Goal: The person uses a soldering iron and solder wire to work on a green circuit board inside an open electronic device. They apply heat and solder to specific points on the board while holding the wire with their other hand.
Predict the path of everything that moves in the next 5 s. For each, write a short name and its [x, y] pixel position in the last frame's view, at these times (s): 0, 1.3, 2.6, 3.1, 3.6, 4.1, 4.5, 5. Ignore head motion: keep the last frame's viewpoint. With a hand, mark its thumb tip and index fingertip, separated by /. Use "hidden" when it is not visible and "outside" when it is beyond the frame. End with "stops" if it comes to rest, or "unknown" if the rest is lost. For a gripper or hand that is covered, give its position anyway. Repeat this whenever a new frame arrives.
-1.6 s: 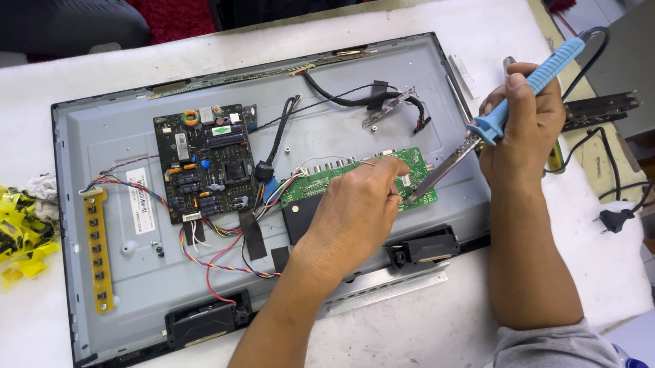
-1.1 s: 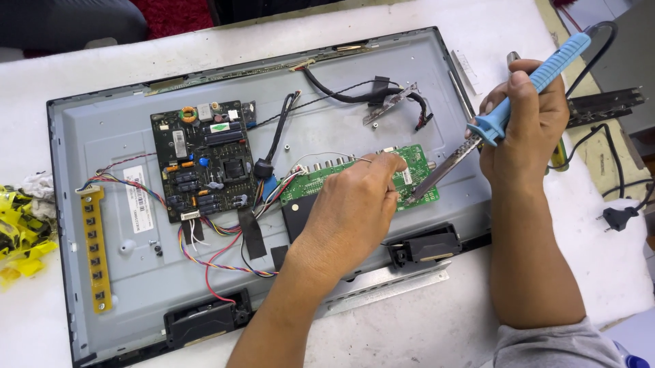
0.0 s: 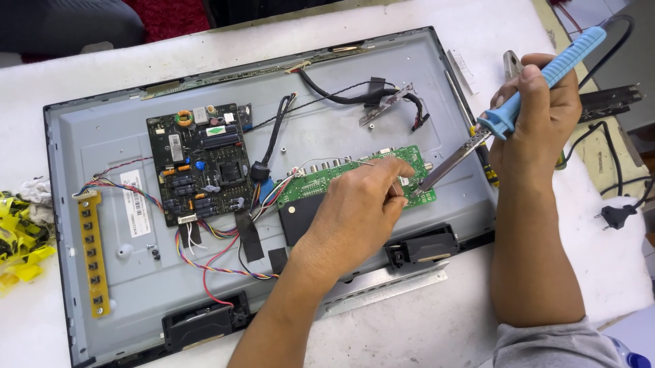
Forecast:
blue-handled soldering iron: [505, 117] [487, 125] [482, 127] [488, 131] [488, 136] [495, 141] [489, 138] [486, 132]
thin silver solder wire: [337, 156] [319, 155] [318, 153] [315, 151] [317, 151] [318, 152] [307, 152] [298, 155]
left hand: [399, 201]/[409, 176] [370, 200]/[386, 180] [363, 197]/[382, 179] [364, 196]/[379, 169] [365, 195]/[379, 171] [367, 195]/[381, 170] [364, 191]/[376, 168] [369, 193]/[374, 168]
right hand: [530, 67]/[527, 65] [513, 80]/[505, 74] [509, 84]/[505, 78] [522, 89]/[520, 83] [525, 95]/[522, 88] [536, 100]/[534, 91] [530, 94]/[527, 90] [521, 86]/[518, 81]

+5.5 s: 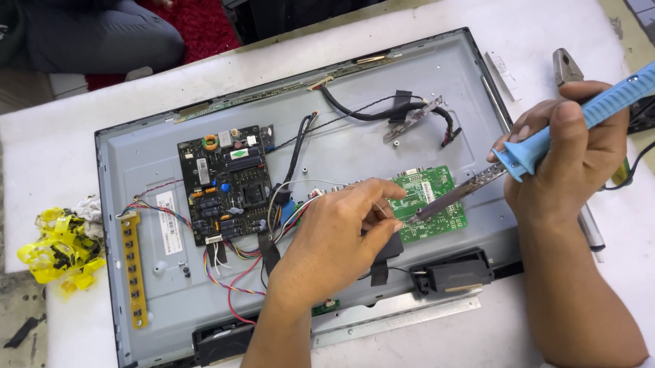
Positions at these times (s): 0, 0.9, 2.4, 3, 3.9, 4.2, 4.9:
blue-handled soldering iron: [528, 152] [523, 157] [525, 157] [529, 158] [529, 169] stops
left hand: [393, 225]/[403, 199] [398, 228]/[406, 209] [392, 213]/[398, 192] [393, 212]/[398, 192] [384, 203]/[388, 185] [387, 208]/[394, 188] [389, 207]/[395, 189]
right hand: [569, 104]/[566, 99] [566, 110]/[563, 102] [568, 111]/[565, 104] [576, 110]/[570, 104] [581, 129]/[579, 116] stops

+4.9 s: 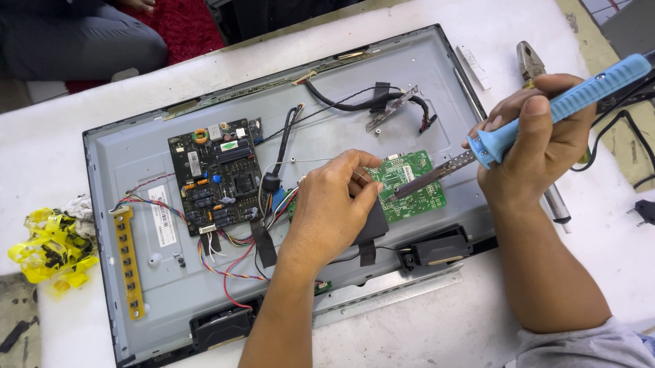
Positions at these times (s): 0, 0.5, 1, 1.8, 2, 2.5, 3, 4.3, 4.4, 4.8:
blue-handled soldering iron: [497, 142] [498, 146] [505, 159] [504, 147] [509, 159] [517, 152] [510, 154] [507, 137] stops
left hand: [375, 187]/[380, 170] [375, 193]/[380, 170] [370, 194]/[383, 174] [372, 194]/[384, 175] [370, 194]/[384, 175] [373, 194]/[386, 179] stops
right hand: [540, 100]/[538, 90] [540, 103]/[542, 92] [555, 132]/[557, 110] [551, 105]/[552, 94] [559, 130]/[563, 109] [573, 111]/[567, 98] [559, 120]/[561, 103] [553, 92]/[552, 84] [555, 90]/[553, 83] [550, 98]/[550, 87]

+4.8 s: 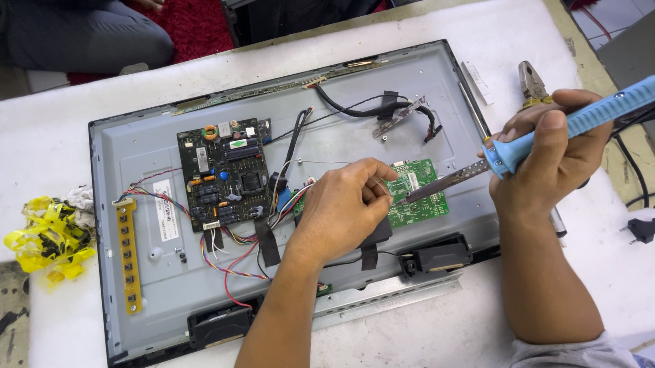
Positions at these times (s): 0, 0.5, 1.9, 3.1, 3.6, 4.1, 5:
blue-handled soldering iron: [513, 153] [522, 159] [525, 164] [536, 152] [526, 154] [536, 155] [543, 155]
left hand: [381, 200]/[394, 184] [386, 201]/[397, 187] [395, 201]/[400, 191] [394, 195]/[400, 186] [386, 198]/[399, 186] [402, 201]/[407, 194] [401, 199]/[406, 191]
right hand: [558, 114]/[557, 104] [574, 120]/[575, 109] [579, 131]/[583, 116] [588, 108]/[588, 100] [575, 113]/[579, 103] [590, 113]/[593, 104] [598, 113]/[601, 105]

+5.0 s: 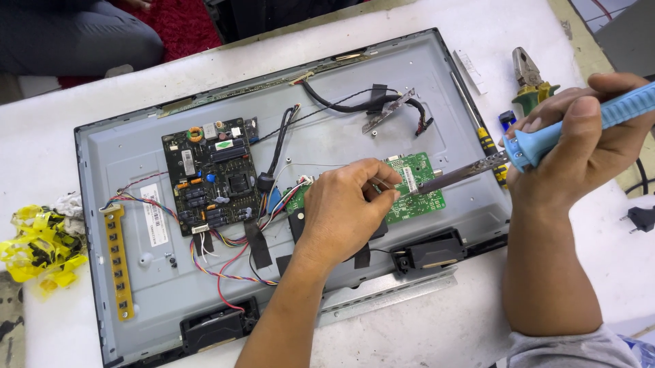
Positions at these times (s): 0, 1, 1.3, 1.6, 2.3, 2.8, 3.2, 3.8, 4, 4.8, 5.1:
blue-handled soldering iron: [533, 146] [526, 146] [524, 135] [523, 122] [483, 103] [432, 105] [432, 113] [431, 121] [432, 120] [419, 119] [423, 124]
thin silver solder wire: [327, 165] [328, 163] [319, 158] [303, 158] [205, 176] [202, 176] [181, 163] [215, 181] [217, 180] [233, 179] [231, 177]
left hand: [392, 195]/[396, 187] [384, 197]/[396, 186] [380, 187]/[391, 179] [373, 181]/[380, 171] [284, 192]/[294, 172] [280, 193]/[291, 178] [258, 184]/[262, 169] [288, 201]/[293, 185] [290, 197]/[295, 182] [304, 199]/[307, 180] [306, 199]/[310, 181]
right hand: [588, 100]/[592, 91] [576, 100]/[582, 90] [577, 91]/[579, 83] [566, 77]/[567, 73] [509, 50]/[508, 47] [449, 57]/[449, 57] unknown

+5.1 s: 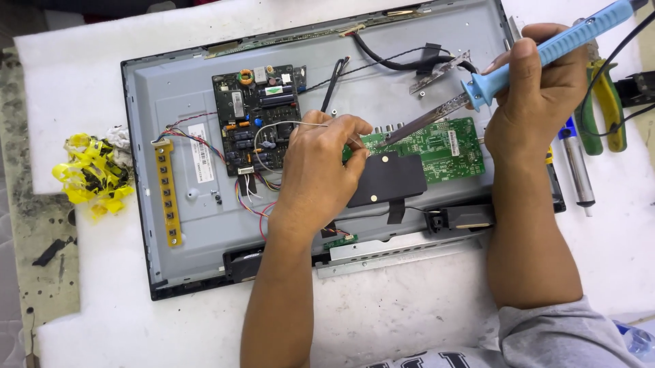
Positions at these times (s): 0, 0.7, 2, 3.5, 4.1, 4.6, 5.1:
blue-handled soldering iron: [490, 86] [486, 89] [490, 87] [505, 86] [500, 89] [501, 86] [494, 86]
right hand: [525, 41]/[527, 39] [523, 42]/[526, 41] [534, 40]/[533, 41] [554, 36]/[547, 39] [549, 37]/[547, 41] [549, 37]/[548, 37] [539, 37]/[538, 39]

